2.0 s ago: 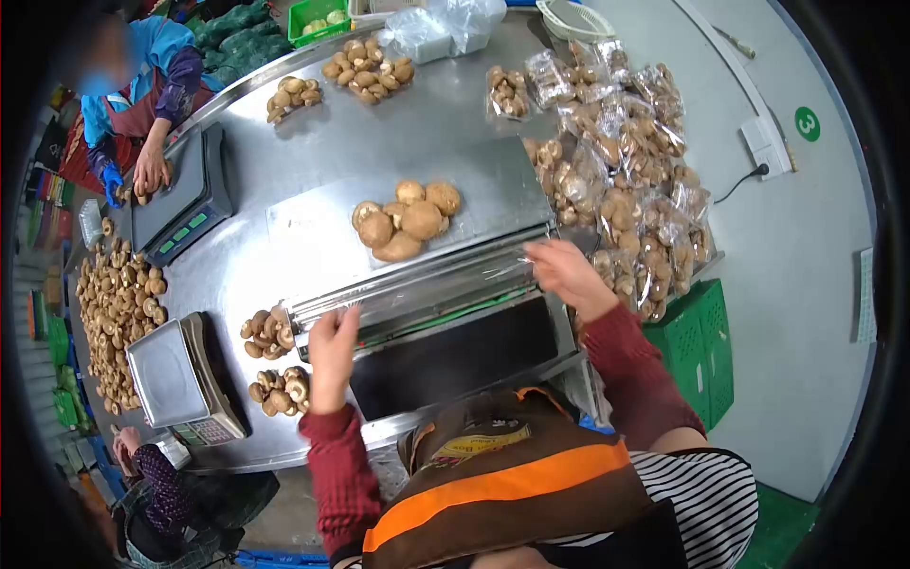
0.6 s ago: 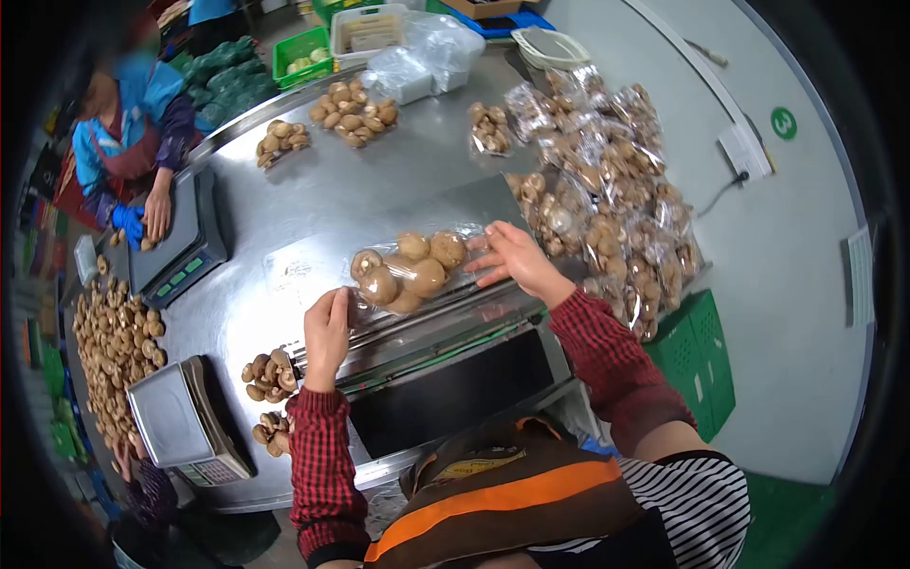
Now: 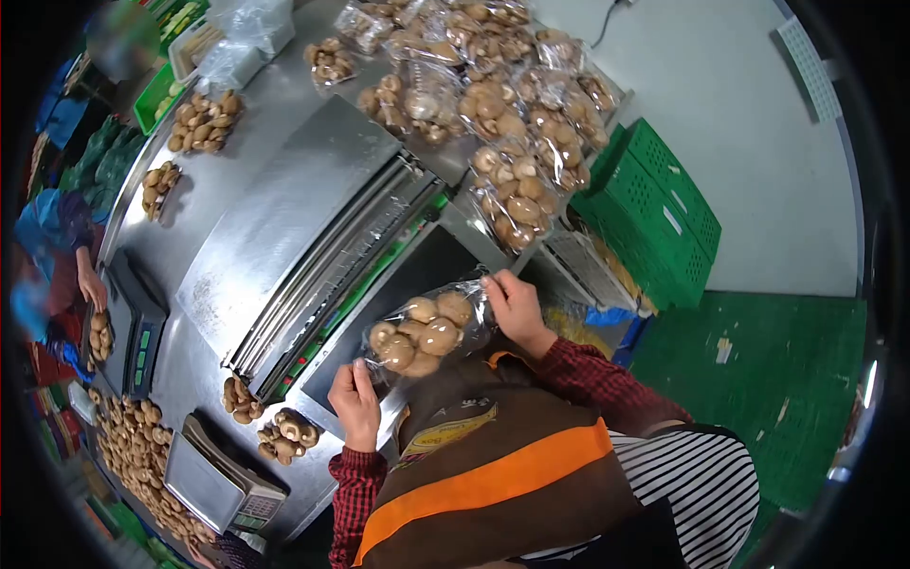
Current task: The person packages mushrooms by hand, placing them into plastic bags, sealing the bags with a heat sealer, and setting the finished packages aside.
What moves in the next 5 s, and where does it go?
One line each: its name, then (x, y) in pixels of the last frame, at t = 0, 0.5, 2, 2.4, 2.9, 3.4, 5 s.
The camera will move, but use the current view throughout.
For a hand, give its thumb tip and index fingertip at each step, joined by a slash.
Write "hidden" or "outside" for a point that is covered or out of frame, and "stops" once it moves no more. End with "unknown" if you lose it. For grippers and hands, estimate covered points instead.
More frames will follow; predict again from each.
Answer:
clear tray of brown mushrooms: (422, 331) (499, 377) hidden hidden hidden hidden hidden
clear tray of brown mushrooms: (100, 337) (100, 337) (218, 256) (255, 231) (255, 231) (262, 229) (435, 310)
clear plastic wrap film: (422, 330) (482, 375) (345, 272) (345, 272) (322, 280) (257, 209) (433, 310)
left hand: (352, 361)/(357, 379) (438, 342)/(445, 343) (230, 279)/(178, 289) (244, 274)/(207, 268) (248, 353)/(259, 376) (247, 253)/(221, 240) (368, 312)/(363, 324)
right hand: (486, 281)/(491, 288) (509, 338)/(478, 351) (214, 219)/(220, 213) (347, 172)/(355, 171) (377, 201)/(400, 205) (275, 141)/(271, 158) (491, 271)/(493, 275)

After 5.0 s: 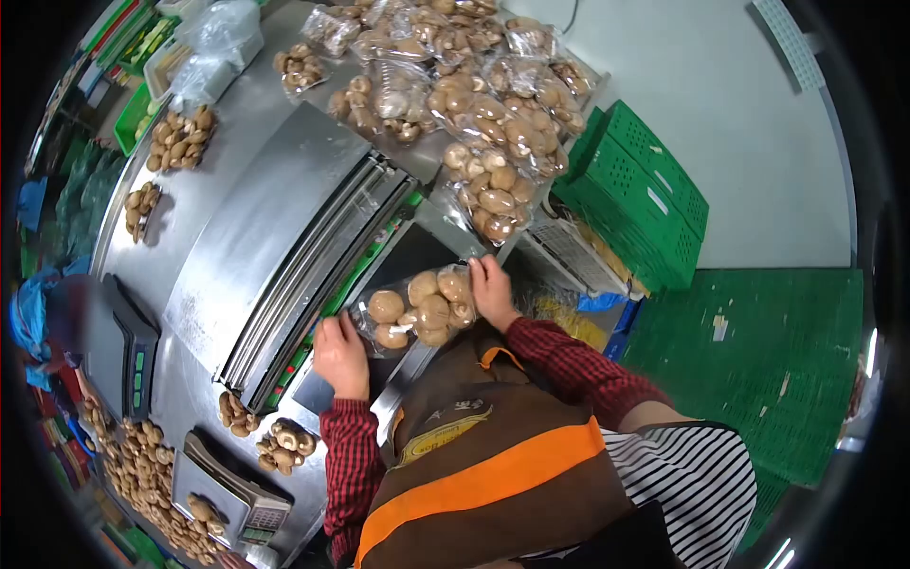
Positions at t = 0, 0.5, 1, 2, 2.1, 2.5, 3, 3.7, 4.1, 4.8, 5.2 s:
clear tray of brown mushrooms: (419, 309) (463, 381) (497, 101) hidden hidden hidden hidden hidden hidden hidden hidden
clear tray of brown mushrooms: (236, 413) (236, 413) (236, 413) (219, 395) (218, 395) (214, 401) (215, 401) (181, 426) (235, 257) stops
single brown mushroom: hidden hidden hidden (190, 363) (190, 363) (196, 373) (203, 384) (167, 389) (250, 211) stops
clear plastic wrap film: (417, 309) (468, 377) hidden hidden hidden hidden hidden hidden hidden (298, 289) (201, 227)
left hand: (350, 316)/(346, 329) (423, 364)/(451, 359) (274, 400)/(274, 389) (236, 413)/(199, 385) (235, 413)/(198, 386) (237, 414)/(190, 395) (236, 421)/(184, 405) (202, 448)/(164, 445) (244, 296)/(192, 281) (240, 363)/(249, 381) (143, 305)/(150, 286)
right hand: (472, 265)/(475, 269) (525, 341)/(493, 317) (543, 75)/(540, 78) (171, 312)/(165, 303) (162, 346)/(152, 339) (212, 364)/(197, 356) (219, 392)/(197, 373) (169, 397)/(168, 366) (231, 214)/(248, 195) (336, 206)/(353, 210) (228, 119)/(218, 138)

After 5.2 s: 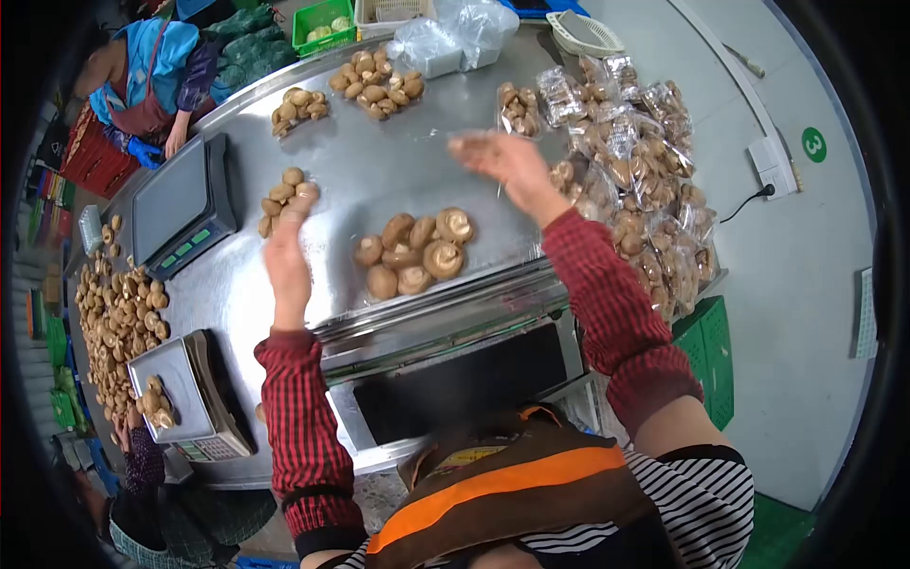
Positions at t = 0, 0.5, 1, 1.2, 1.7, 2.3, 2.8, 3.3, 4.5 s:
clear tray of brown mushrooms: (412, 252) (415, 259) (416, 253) (410, 255) (419, 264) (483, 400) (509, 464) (580, 393) hidden
clear tray of brown mushrooms: (284, 201) (284, 201) (284, 201) (284, 201) (284, 201) (284, 201) (284, 201) (284, 201) (283, 166)
clear plastic wrap film: (391, 199) (421, 251) (418, 249) (412, 254) (420, 263) (488, 400) hidden hidden hidden
left hand: (291, 225)/(305, 210) (399, 306)/(355, 239) (350, 281)/(353, 281) (352, 272)/(354, 278) (350, 278)/(349, 281) (420, 386)/(413, 390) (465, 424)/(475, 428) (519, 383)/(569, 389) (251, 186)/(243, 189)
right hand: (497, 139)/(471, 143) (449, 191)/(478, 214) (493, 208)/(491, 215) (481, 208)/(483, 218) (489, 225)/(494, 229) (564, 384)/(567, 389) (526, 460)/(509, 459) (624, 372)/(614, 363) (306, 125)/(311, 136)

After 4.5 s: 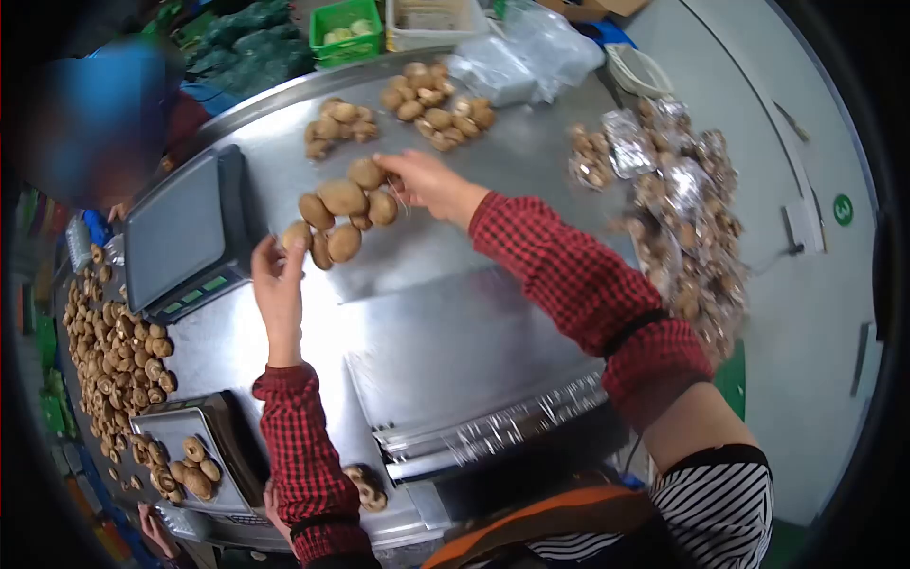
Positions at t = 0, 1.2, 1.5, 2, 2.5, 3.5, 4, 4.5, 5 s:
clear tray of brown mushrooms: (340, 213) (547, 332) (547, 332) (547, 332) (551, 336) (584, 423) (582, 464) (593, 531) (661, 462)
clear plastic wrap film: hidden (593, 428) (615, 357) (606, 415) (550, 306) (590, 424) (586, 465) hidden hidden
left hand: (297, 240)/(280, 237) (465, 457)/(467, 480) (436, 388)/(457, 422) (465, 492)/(486, 523) (542, 377)/(509, 314) (516, 445)/(512, 450) (524, 459)/(509, 472) (602, 511)/(602, 507) (682, 492)/(667, 477)
right hand: (374, 159)/(376, 173) (669, 361)/(674, 378) (703, 280)/(684, 287) (676, 331)/(669, 334) (604, 263)/(596, 256) (655, 385)/(640, 389) (638, 444)/(634, 446) (603, 525)/(584, 519) (697, 456)/(689, 442)

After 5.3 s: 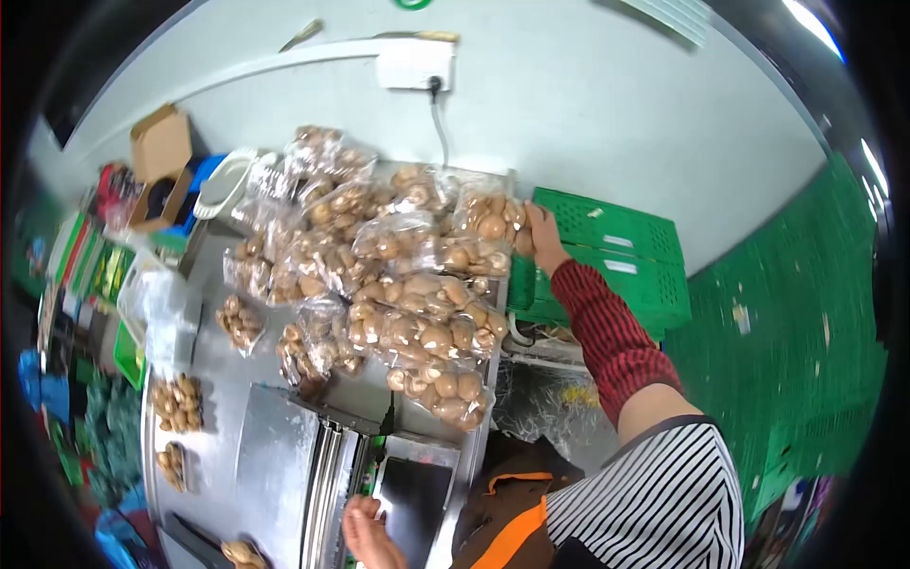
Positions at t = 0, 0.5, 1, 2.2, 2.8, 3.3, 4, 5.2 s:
clear tray of brown mushrooms: (243, 555) (243, 555) (259, 504) (275, 505) (281, 505) (315, 535) (435, 504) (486, 181)
clear plastic wrap film: hidden hidden hidden (243, 508) (271, 517) (302, 549) hidden hidden
left hand: (353, 513)/(358, 498) outside (269, 532)/(234, 515) (244, 543)/(235, 530) (281, 554)/(264, 543) outside (392, 528)/(387, 528) (423, 400)/(430, 395)
right hand: (522, 211)/(522, 213) (388, 249)/(392, 239) (289, 456)/(285, 449) (221, 458)/(232, 463) (262, 482)/(280, 465) (295, 496)/(305, 497) (445, 492)/(435, 490) (506, 176)/(511, 168)

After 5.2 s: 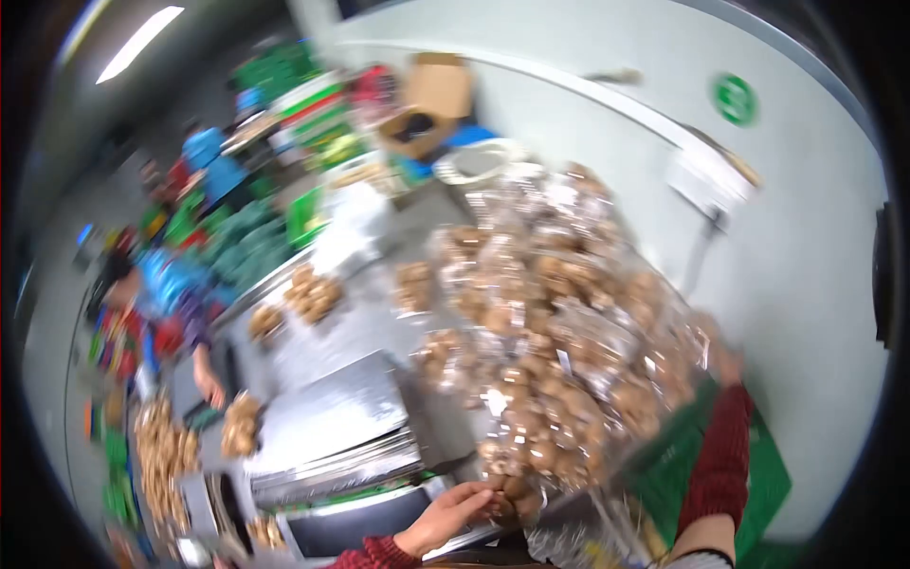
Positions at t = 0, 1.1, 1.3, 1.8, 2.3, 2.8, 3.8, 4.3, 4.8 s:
clear tray of brown mushrooms: (240, 424) (233, 417) (269, 418) (288, 430) (288, 430) (286, 428) (283, 459) (351, 537) outside
clear plastic wrap film: hidden hidden hidden (308, 470) (291, 488) (293, 405) (298, 456) (357, 535) outside
left hand: (485, 493)/(495, 489) (247, 431)/(224, 420) (270, 431)/(251, 405) (248, 472)/(251, 480) (250, 485)/(246, 498) (275, 439)/(274, 415) (258, 456)/(268, 468) (307, 519)/(307, 528) (383, 533)/(404, 529)
right hand: (717, 344)/(726, 337) (235, 407)/(243, 390) (282, 402)/(293, 382) (367, 450)/(393, 446) (349, 467)/(358, 476) (325, 374)/(325, 382) (341, 432)/(349, 437) (418, 534)/(429, 538) (408, 565)/(395, 567)

